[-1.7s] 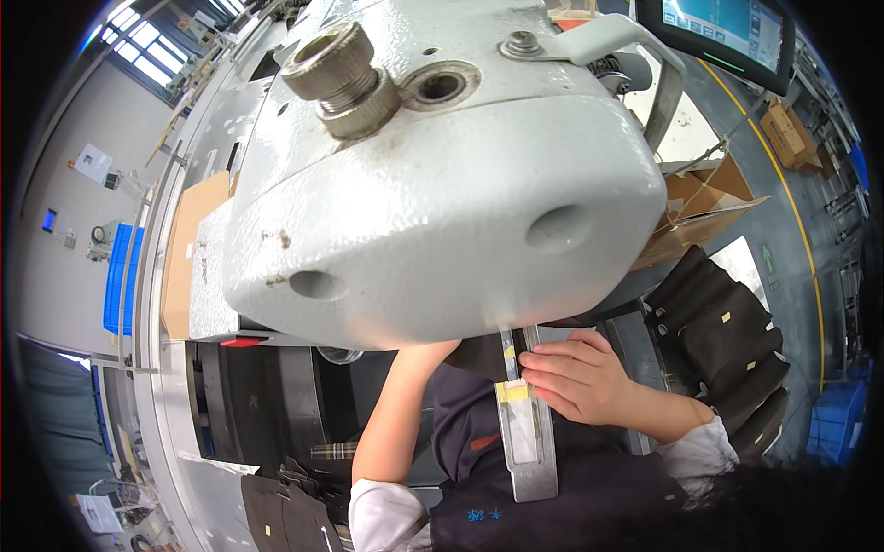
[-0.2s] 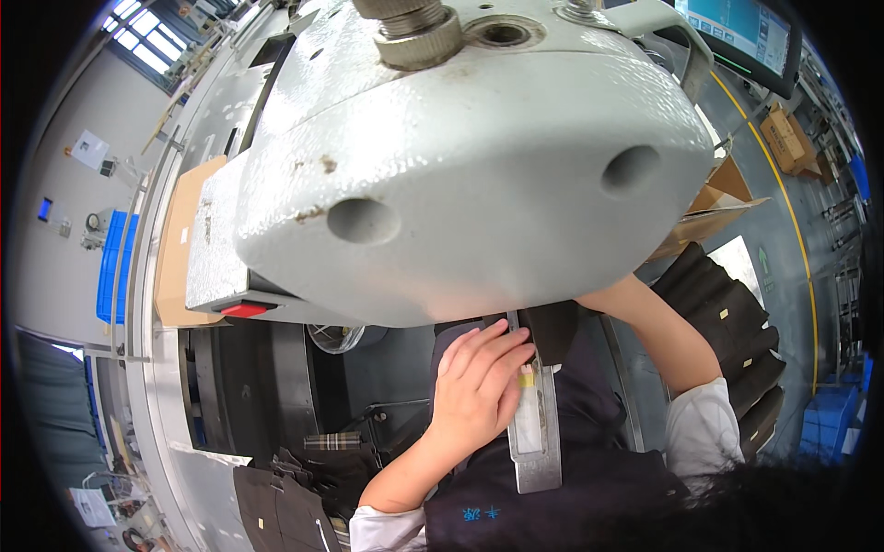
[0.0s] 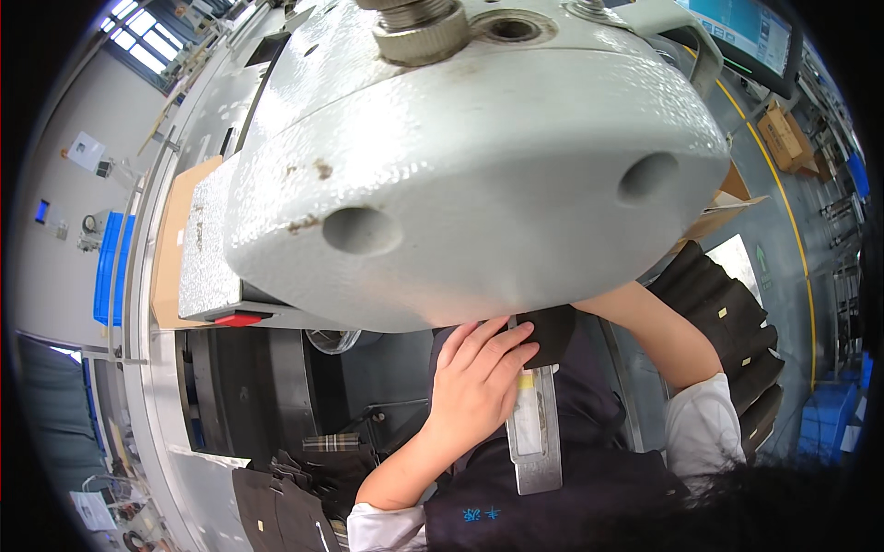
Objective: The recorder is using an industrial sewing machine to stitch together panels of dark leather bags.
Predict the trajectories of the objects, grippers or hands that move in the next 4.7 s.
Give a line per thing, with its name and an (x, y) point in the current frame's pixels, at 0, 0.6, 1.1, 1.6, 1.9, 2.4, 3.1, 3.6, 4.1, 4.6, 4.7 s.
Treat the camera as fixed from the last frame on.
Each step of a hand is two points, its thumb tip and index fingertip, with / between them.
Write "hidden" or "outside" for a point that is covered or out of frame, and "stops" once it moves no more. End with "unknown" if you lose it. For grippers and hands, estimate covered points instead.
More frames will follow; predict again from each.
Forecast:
dark brown bag panel with zipper: (544, 337) (545, 334) (535, 336) (533, 335) (533, 337) (536, 340) (526, 329) (518, 318) (517, 332) (489, 329) (486, 322)
left hand: (506, 364)/(531, 343) (500, 362)/(525, 342) (509, 358)/(523, 343) (511, 354)/(521, 325) (513, 356)/(522, 332) unknown
right hand: (527, 264)/(535, 244) (530, 258)/(546, 248) (533, 300)/(536, 285) (534, 278)/(534, 264) (545, 300)/(536, 284) (547, 308)/(537, 292) (543, 331)/(541, 311) (544, 360)/(535, 342) (542, 354)/(534, 333) (531, 309)/(534, 288) (530, 299)/(537, 280)

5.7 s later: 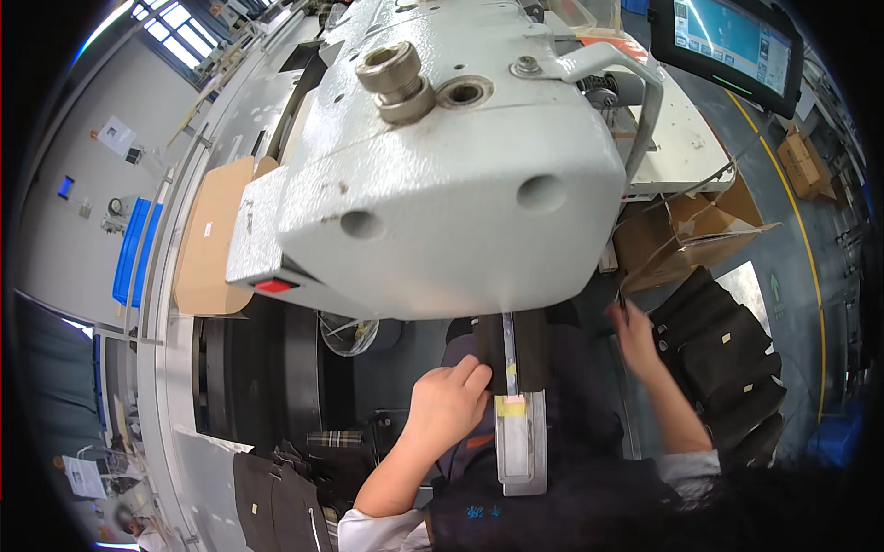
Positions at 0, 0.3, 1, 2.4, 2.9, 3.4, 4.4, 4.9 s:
dark brown bag panel with zipper: (508, 352) (509, 341) (461, 484) (597, 379) (748, 404) (733, 403) (722, 357) (722, 357)
dark brown bag panel with zipper: (276, 505) (276, 505) (276, 505) (276, 505) (276, 505) (276, 505) (339, 426) (502, 374)
green-handled thread snips: (622, 301) (583, 346) (499, 397) (663, 170) stops
left hand: (481, 386)/(480, 372) (485, 390)/(485, 384) (416, 538)/(405, 540) (570, 375)/(577, 365) (583, 391)/(592, 370) (587, 407)/(593, 398) (381, 399)/(391, 403) (506, 415)/(504, 426)
right hand: (615, 303)/(611, 303) (592, 341)/(581, 337) (514, 405)/(526, 376) (632, 275)/(612, 263) (775, 396)/(767, 395) (748, 410)/(762, 399) (415, 436)/(400, 407) (524, 436)/(515, 413)

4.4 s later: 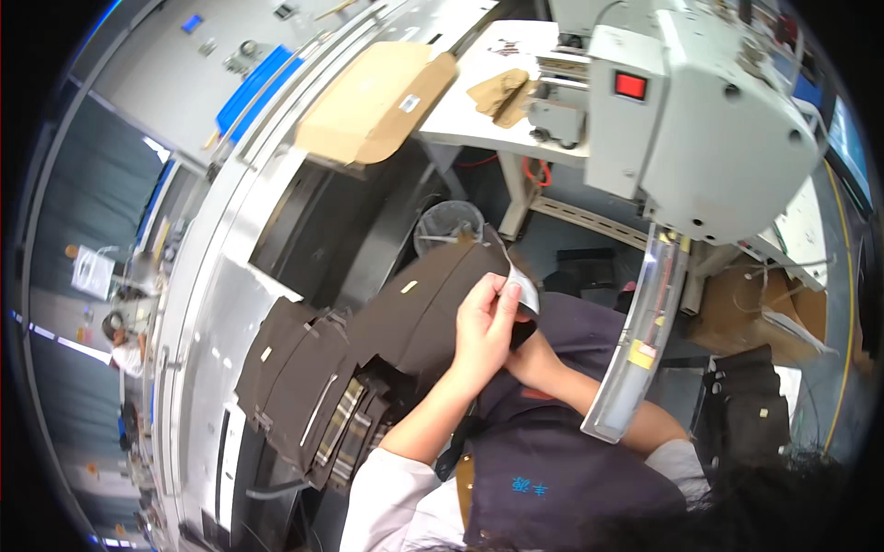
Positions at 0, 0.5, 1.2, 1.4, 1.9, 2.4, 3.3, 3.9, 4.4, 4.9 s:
dark brown bag panel with zipper: (421, 306) (597, 330) (591, 401) (632, 412) (664, 349) (666, 336) (665, 335) (664, 337) (640, 364) (592, 335)
left hand: (507, 286)/(509, 297) (580, 370)/(573, 380) (555, 440)/(565, 431) (582, 402)/(577, 398) (631, 318)/(620, 323) (630, 330)/(616, 334) (620, 337)/(611, 329) (617, 343)/(608, 330) (536, 422)/(569, 401) (522, 326)/(512, 317)
right hand: (496, 346)/(495, 314) (589, 396)/(592, 370) (613, 447)/(619, 442) (656, 363)/(659, 358) (673, 257)/(679, 256) (672, 260)/(679, 259) (677, 255)/(689, 245) (674, 255)/(687, 244) (659, 379)/(660, 372) (664, 367)/(664, 353)

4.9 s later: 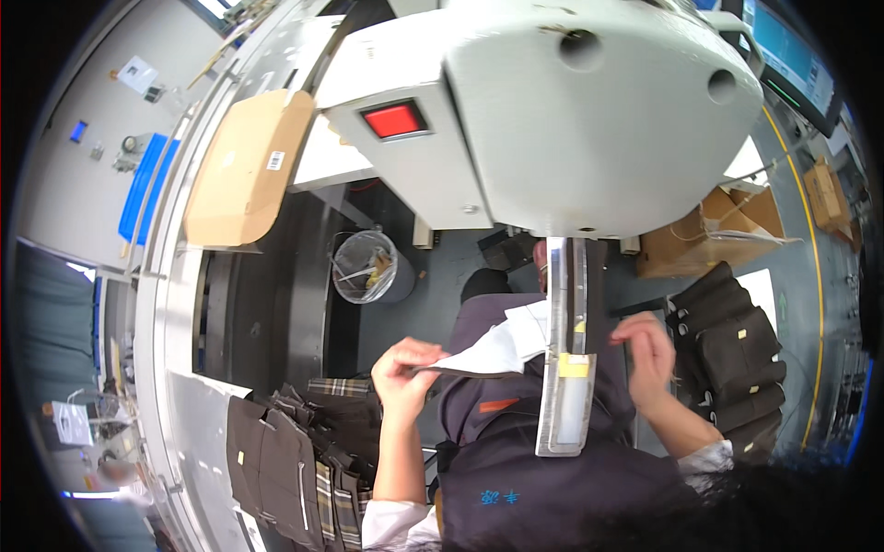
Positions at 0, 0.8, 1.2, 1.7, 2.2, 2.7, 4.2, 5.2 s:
dark brown bag panel with zipper: (522, 342) (553, 306) (556, 299) (561, 300) (558, 311) (547, 313) (558, 321) (562, 295)
left hand: (445, 365)/(430, 361) (542, 269)/(538, 265) (549, 244)/(541, 231) (542, 274)/(548, 261) (537, 277)/(547, 261) (522, 262)/(524, 250) (539, 298)/(556, 275) (548, 331)/(559, 305)
right hand: (609, 350)/(604, 334) (555, 382)/(542, 366) (553, 366)/(551, 339) (555, 364)/(551, 338) (558, 307)/(564, 289) (562, 309)/(563, 290) (573, 316)/(572, 291) (569, 352)/(573, 330)

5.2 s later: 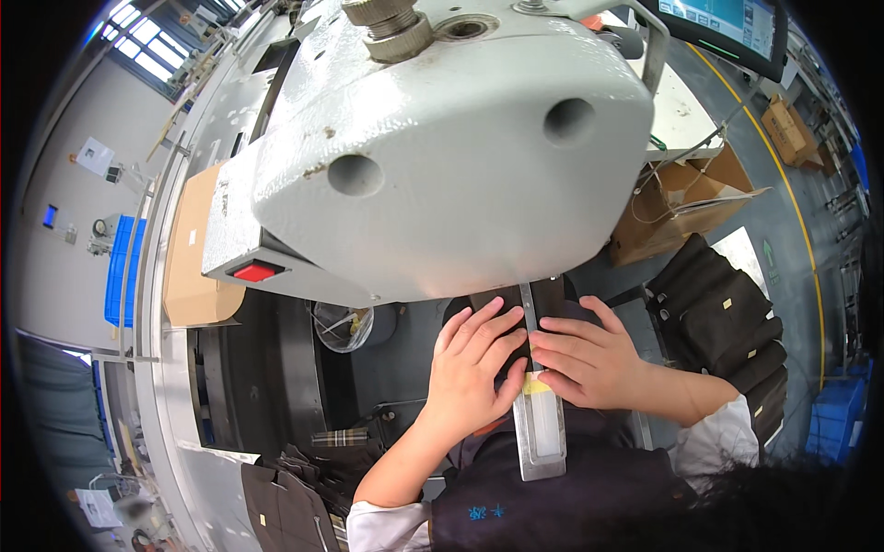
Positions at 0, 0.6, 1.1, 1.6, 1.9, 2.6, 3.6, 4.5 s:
dark brown bag panel with zipper: (525, 320) (526, 330) (519, 313) (497, 313) (492, 310) (515, 318) (457, 478) (458, 402)
green-handled thread snips: (658, 142) (658, 142) (658, 142) (658, 142) (658, 142) (649, 244) (501, 371) (652, 139)
left hand: (517, 358)/(522, 331) (514, 351)/(522, 323) (516, 331)/(519, 307) (506, 303)/(500, 285) (492, 299)/(491, 286) (489, 352)/(487, 339) (374, 528)/(367, 527) (417, 462)/(410, 443)
right hand: (543, 374)/(542, 352) (545, 360)/(542, 340) (540, 311)/(536, 296) (533, 270)/(536, 258) (574, 237)/(567, 226) (634, 235)/(635, 233) (525, 355)/(539, 330) (510, 341)/(499, 340)

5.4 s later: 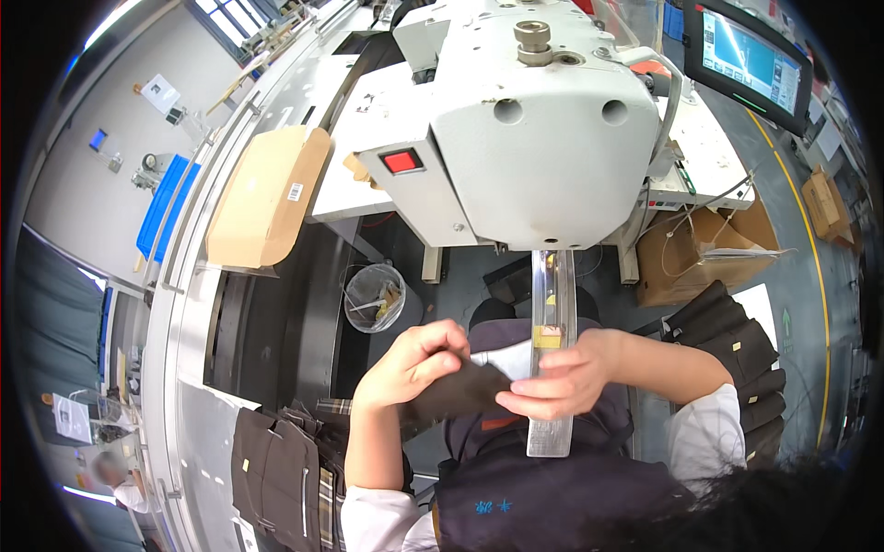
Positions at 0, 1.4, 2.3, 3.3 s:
dark brown bag panel with zipper: (463, 386) (517, 326) (585, 318) (568, 318)
left hand: (467, 364)/(460, 359) (506, 272)/(506, 264) (530, 333)/(528, 323) (533, 334)/(553, 325)
right hand: (523, 400)/(506, 399) (559, 360)/(557, 338) (643, 316)/(646, 307) (569, 253)/(572, 241)

